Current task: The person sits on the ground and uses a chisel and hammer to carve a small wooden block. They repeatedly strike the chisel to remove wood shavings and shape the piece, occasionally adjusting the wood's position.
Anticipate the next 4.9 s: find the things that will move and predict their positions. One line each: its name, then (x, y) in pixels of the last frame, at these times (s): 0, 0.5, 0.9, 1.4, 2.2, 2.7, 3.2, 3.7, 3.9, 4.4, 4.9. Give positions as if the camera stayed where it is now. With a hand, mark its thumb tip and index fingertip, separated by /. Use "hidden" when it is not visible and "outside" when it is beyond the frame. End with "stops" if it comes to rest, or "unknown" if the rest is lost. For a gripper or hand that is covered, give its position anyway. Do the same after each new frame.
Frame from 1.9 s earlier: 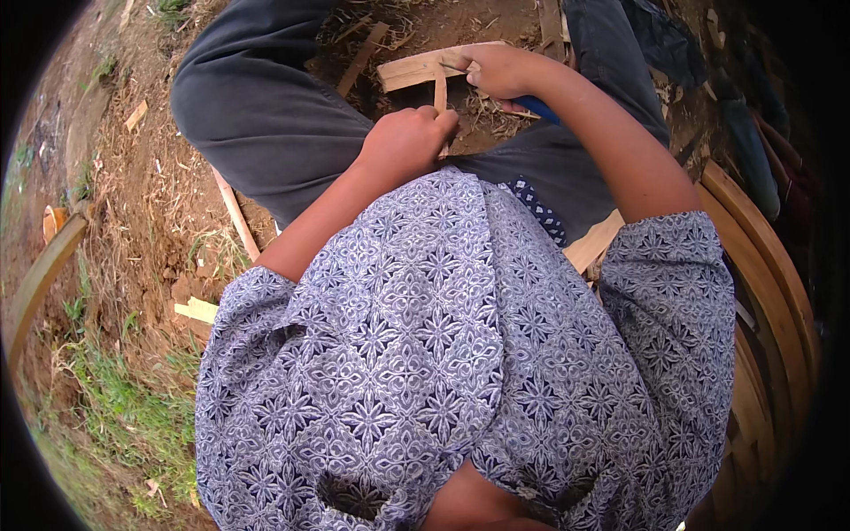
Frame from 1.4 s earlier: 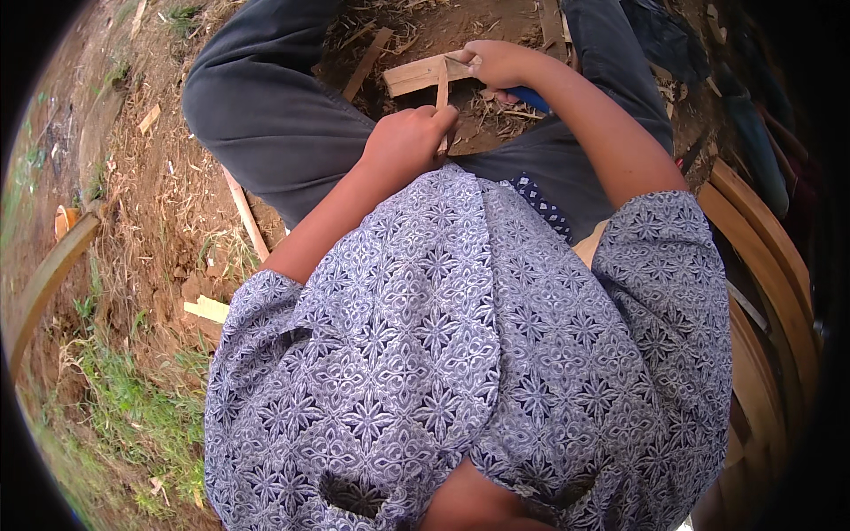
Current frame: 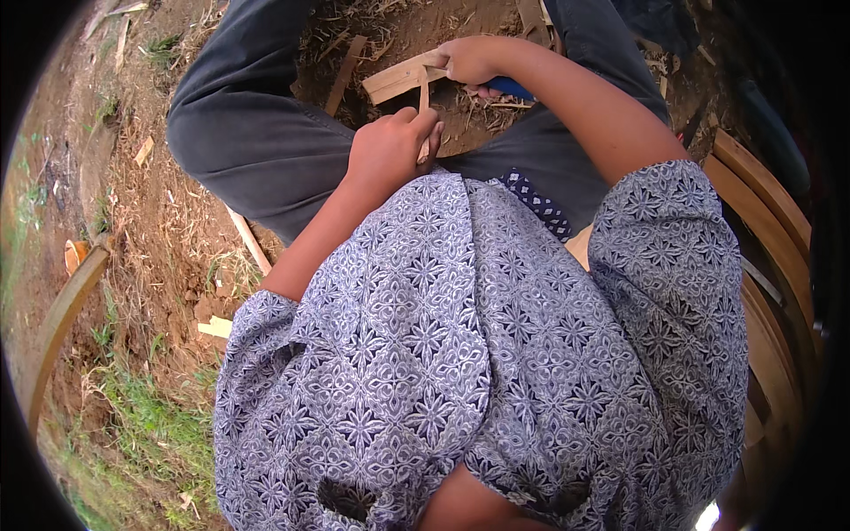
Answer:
blue-handled carving knife: (502, 85) (521, 88) (517, 88) (532, 90) (518, 87) (528, 90) (527, 86) (514, 87) (523, 84) (541, 94) (540, 93)
left hand: (436, 129)/(426, 127) (443, 131)/(432, 129) (448, 137)/(438, 131) (454, 136)/(434, 134) (453, 133)/(435, 135) (458, 135)/(434, 137) (456, 130)/(437, 135) (455, 131)/(437, 135) (454, 133)/(438, 134) (451, 141)/(445, 133) (446, 145)/(444, 133)
right hand: (455, 68)/(444, 67) (457, 76)/(448, 68) (471, 75)/(448, 65) (464, 78)/(454, 70) (458, 71)/(448, 62) (465, 76)/(454, 67) (469, 72)/(456, 64) (455, 72)/(447, 62) (464, 71)/(454, 62) (475, 83)/(467, 70) (473, 82)/(464, 73)

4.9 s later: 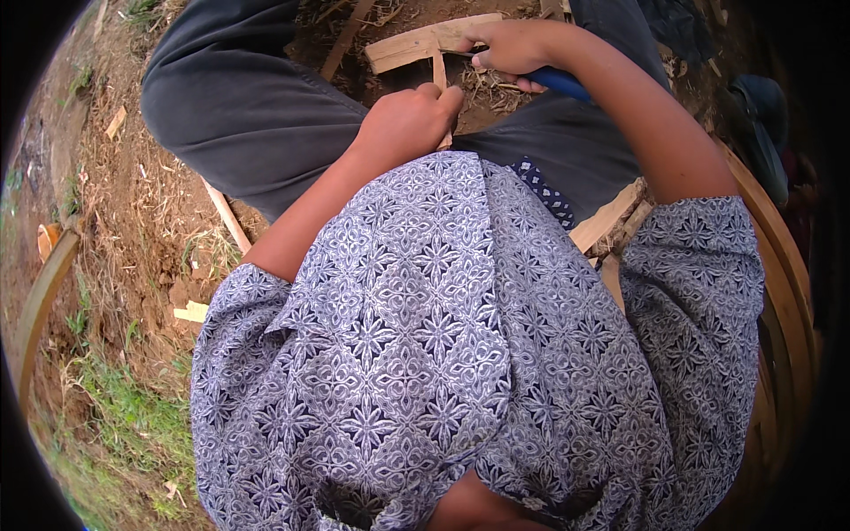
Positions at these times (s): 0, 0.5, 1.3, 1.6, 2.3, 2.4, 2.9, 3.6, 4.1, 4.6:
blue-handled carving knife: (546, 77) (528, 67) (544, 90) (543, 77) (541, 91) (543, 96) (542, 88) (539, 87) (515, 88) (507, 78)
small pointed wooden stick: (441, 84) (439, 81) (439, 78) (441, 78) (440, 70) (439, 66) (432, 65) (436, 78) stops
left hand: (445, 121)/(443, 109) (444, 117)/(441, 103) (443, 118)/(443, 112) (445, 119)/(445, 111) (453, 107)/(444, 91) (455, 106)/(442, 87) (446, 107)/(433, 91) (444, 121)/(444, 100) (435, 119)/(445, 93) (440, 115)/(438, 101)
right hand: (478, 59)/(467, 48) (469, 56)/(459, 57) (474, 60)/(463, 44) (473, 55)/(463, 43) (473, 59)/(464, 48) (474, 63)/(464, 49) (473, 57)/(461, 42) (471, 56)/(459, 41) (454, 47)/(447, 31) (449, 43)/(438, 31)

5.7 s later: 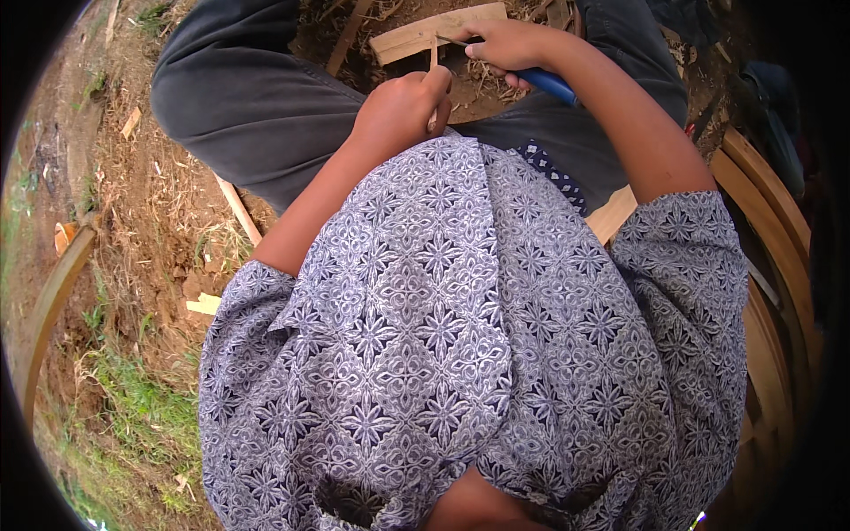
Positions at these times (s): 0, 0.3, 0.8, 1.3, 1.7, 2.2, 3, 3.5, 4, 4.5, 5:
blue-handled carving knife: (537, 78) (526, 71) (545, 76) (525, 72) (518, 75) (495, 74) (498, 83) (531, 89) (582, 127) (571, 124) (559, 126)
small pointed wooden stick: (434, 65) (435, 65) (434, 65) (435, 66) (434, 79) (415, 74) (433, 66) (446, 64) (452, 80) stops
left hand: (441, 99)/(439, 89) (443, 105)/(439, 91) (439, 111)/(438, 93) (441, 108)/(440, 93) (449, 98)/(440, 82) (426, 76)/(425, 51) (455, 103)/(441, 89) (485, 130)/(461, 114) (495, 143)/(468, 123) (496, 141)/(468, 123) (486, 136)/(465, 121)
right hand: (466, 49)/(458, 37) (465, 41)/(456, 31) (473, 50)/(463, 38) (464, 44)/(458, 32) (461, 42)/(452, 32) (445, 40)/(439, 29) (448, 44)/(441, 34) (472, 51)/(462, 39) (506, 79)/(490, 69) (494, 77)/(482, 68) (483, 74)/(473, 64)

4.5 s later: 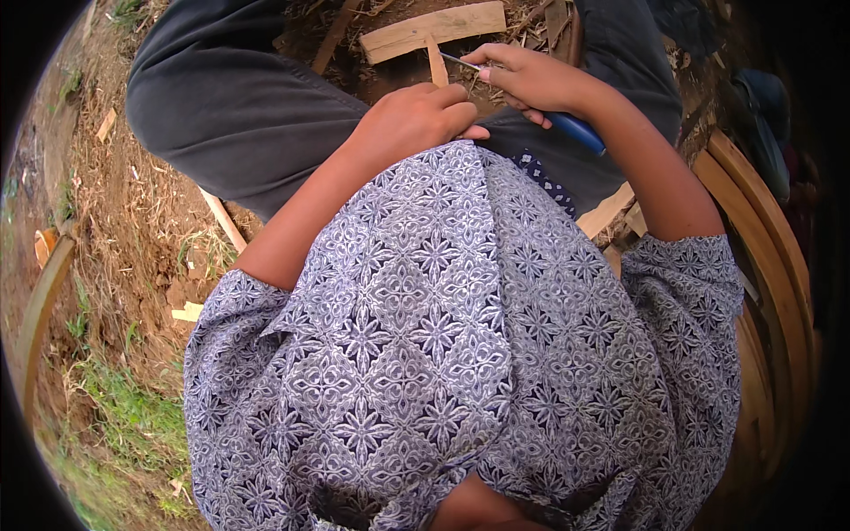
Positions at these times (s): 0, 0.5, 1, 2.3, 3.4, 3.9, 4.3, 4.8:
blue-handled carving knife: (560, 121) (547, 122) (524, 118) hidden (535, 109) (535, 102) (521, 95) (539, 96)
small pointed wooden stick: (440, 76) (437, 73) (435, 69) (427, 57) (430, 63) stops
left hand: (484, 139)/(455, 120) (473, 134)/(452, 118) (475, 129)/(450, 114) (461, 108)/(440, 99) (471, 119)/(449, 105) (462, 115)/(439, 104) stops
right hand: (482, 72)/(469, 62) (470, 69)/(459, 58) (463, 57)/(456, 44) (452, 51)/(444, 33) (469, 55)/(463, 42) (459, 56)/(448, 45) (454, 51)/(445, 39) (463, 56)/(449, 45)

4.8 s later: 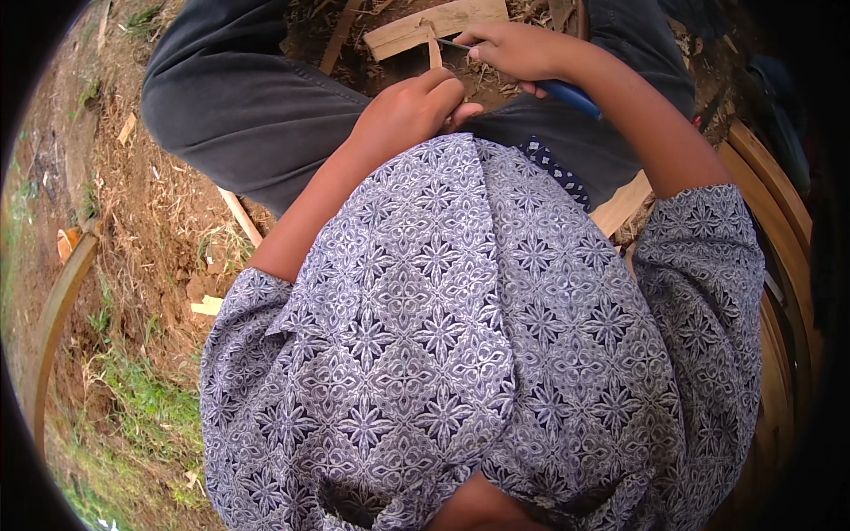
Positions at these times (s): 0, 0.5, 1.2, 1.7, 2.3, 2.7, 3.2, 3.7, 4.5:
blue-handled carving knife: (554, 89) (527, 88) (547, 87) (569, 88) (560, 93) (579, 96) (579, 94) (565, 99) (572, 93)
left hand: (473, 111)/(450, 101) (475, 102)/(448, 98) (487, 114)/(462, 105) (494, 117)/(466, 111) (495, 118)/(470, 109) (494, 115)/(466, 108) (493, 118)/(465, 110) (490, 112)/(466, 103) (484, 111)/(460, 107)
right hand: (474, 50)/(460, 40) (458, 42)/(452, 31) (469, 44)/(459, 32) (485, 52)/(472, 39) (480, 52)/(469, 40) (496, 57)/(479, 42) (493, 58)/(476, 46) (477, 52)/(466, 40) (485, 54)/(470, 43)

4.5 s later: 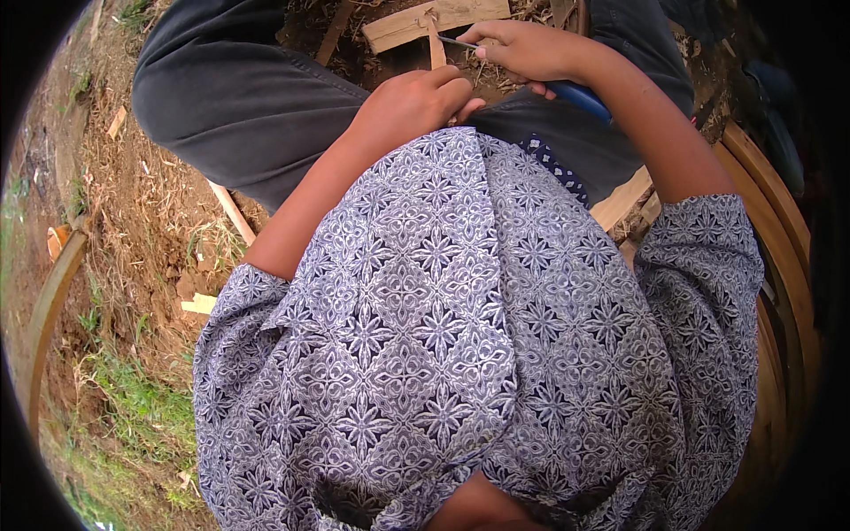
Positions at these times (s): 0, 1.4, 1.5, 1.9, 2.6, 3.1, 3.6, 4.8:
blue-handled carving knife: (564, 90) (531, 94) (517, 86) (551, 99) (523, 82) (548, 99) (520, 83) (544, 88)
right hand: (479, 50)/(464, 39) (456, 43)/(444, 30) (454, 38)/(445, 25) (472, 51)/(458, 39) (451, 39)/(444, 27) (471, 49)/(456, 37) (453, 36)/(447, 24) (467, 38)/(464, 21)

